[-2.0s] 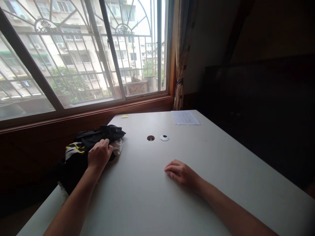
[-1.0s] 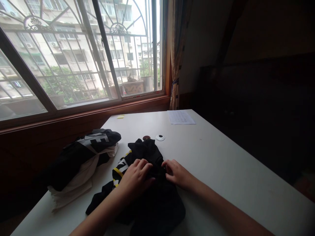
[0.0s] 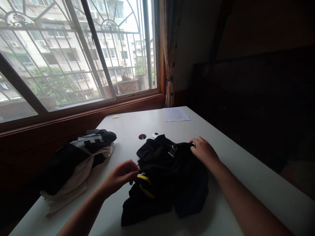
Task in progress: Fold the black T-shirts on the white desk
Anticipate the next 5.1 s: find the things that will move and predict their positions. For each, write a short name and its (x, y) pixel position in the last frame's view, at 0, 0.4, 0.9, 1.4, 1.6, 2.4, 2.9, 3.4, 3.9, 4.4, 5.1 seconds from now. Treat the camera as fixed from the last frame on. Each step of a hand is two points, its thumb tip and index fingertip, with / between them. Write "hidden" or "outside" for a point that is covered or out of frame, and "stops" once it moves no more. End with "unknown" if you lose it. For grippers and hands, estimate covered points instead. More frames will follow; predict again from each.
left hand: (138, 170)/(137, 171) (145, 157)/(144, 153) (127, 153)/(125, 154) (134, 169)/(132, 168) (139, 181)/(138, 174) (124, 148)/(122, 148) (124, 149)/(122, 146) (133, 158)/(131, 151) (119, 147)/(119, 145) unknown
right hand: (194, 146)/(189, 144) (176, 157)/(172, 153) (179, 159)/(181, 163) (173, 157)/(168, 156) (171, 156)/(166, 147) (185, 145)/(181, 142) (201, 133)/(203, 133) (203, 133)/(207, 133) (197, 136)/(198, 135) (193, 138)/(193, 135) (197, 139)/(194, 130)

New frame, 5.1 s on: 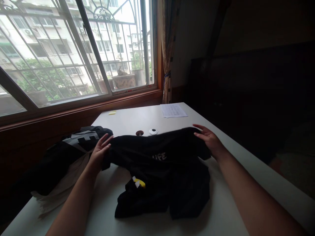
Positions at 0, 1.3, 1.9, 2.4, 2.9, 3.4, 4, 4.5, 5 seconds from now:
black T-shirt with white LIFE lettering and yellow print: (162, 170) (164, 168) (164, 169) (164, 168) (164, 169) (167, 173) (173, 180) stops
left hand: (112, 146)/(109, 136) (128, 156)/(129, 148) (126, 154)/(128, 148) (126, 154)/(127, 148) (125, 154)/(127, 149) (128, 168)/(126, 168) (141, 193)/(139, 188) stops
right hand: (195, 135)/(192, 126) (189, 145)/(179, 141) (186, 145)/(178, 141) (186, 145)/(179, 140) (186, 145)/(178, 141) (192, 144)/(191, 148) (196, 143)/(193, 147) stops

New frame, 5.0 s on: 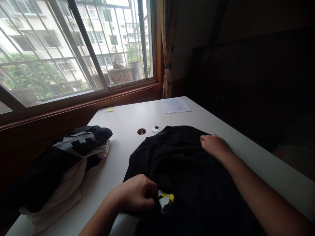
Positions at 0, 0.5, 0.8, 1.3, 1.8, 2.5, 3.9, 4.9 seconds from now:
black T-shirt with white LIFE lettering and yellow print: (186, 184) (185, 183) (184, 184) (185, 185) (184, 181) (175, 178) (160, 173) (169, 166)
left hand: (149, 204)/(148, 200) (149, 203)/(147, 199) (144, 194)/(142, 190) (141, 183)/(138, 183) (128, 158)/(128, 160) (140, 163)/(144, 162) (128, 154)/(130, 148) outside/(181, 208)
right hand: (204, 141)/(202, 145) (204, 141)/(201, 145) (204, 141)/(201, 145) (204, 141)/(201, 144) (203, 141)/(199, 144) (194, 141)/(189, 137) (201, 214)/(194, 214) unknown

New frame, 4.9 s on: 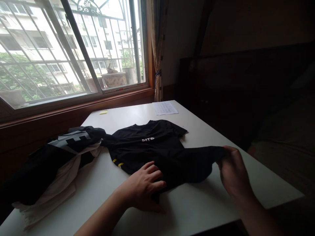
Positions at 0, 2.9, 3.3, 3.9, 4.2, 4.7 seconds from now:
black T-shirt with white LIFE lettering and yellow print: (155, 157) hidden (159, 191) (154, 178) (153, 173) (154, 166)

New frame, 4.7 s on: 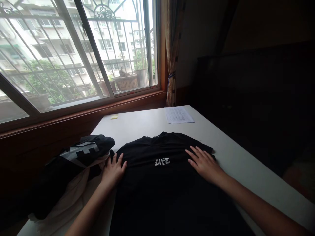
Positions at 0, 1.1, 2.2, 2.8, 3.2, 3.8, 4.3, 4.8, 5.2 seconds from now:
black T-shirt with white LIFE lettering and yellow print: (165, 189) (165, 184) (166, 185) (166, 184) (166, 182) (166, 182) (165, 180) (165, 181) (165, 185)
left hand: (125, 163)/(122, 154) (135, 136)/(137, 135) (130, 138)/(130, 139) (142, 137)/(144, 134) (147, 134)/(145, 132) (145, 134)/(145, 133) (145, 133)/(145, 134) (144, 134)/(144, 133) (144, 146)/(143, 141)
right hand: (189, 160)/(186, 151) (176, 132)/(173, 130) (193, 131)/(196, 133) (176, 131)/(175, 131) (169, 130)/(166, 129) (165, 132)/(165, 131) (166, 129)/(166, 129) (167, 130)/(166, 130) (169, 141)/(168, 138)

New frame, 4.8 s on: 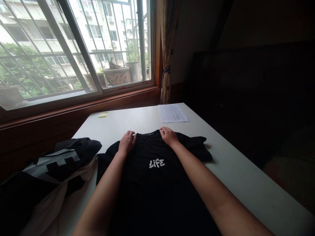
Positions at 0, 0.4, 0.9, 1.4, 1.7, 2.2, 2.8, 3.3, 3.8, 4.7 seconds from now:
black T-shirt with white LIFE lettering and yellow print: (159, 188) (159, 194) (159, 207) (161, 224) (162, 229) (161, 222) (160, 214) (160, 211) (160, 212) (160, 214)
left hand: (135, 136)/(136, 135) (135, 150)/(135, 144) (133, 162)/(133, 151) (129, 177)/(129, 164) (126, 187)/(124, 172) (132, 158)/(131, 153) (133, 153)/(131, 153) (131, 150)/(130, 152) (133, 154)/(138, 150) (135, 158)/(145, 155)
right hand: (161, 131)/(160, 131) (163, 144)/(162, 139) (165, 151)/(164, 143) (166, 159)/(165, 150) (166, 166)/(166, 154) (166, 149)/(164, 146) (160, 146)/(161, 145) (162, 144)/(165, 144) (160, 148)/(156, 145) (153, 158)/(147, 154)

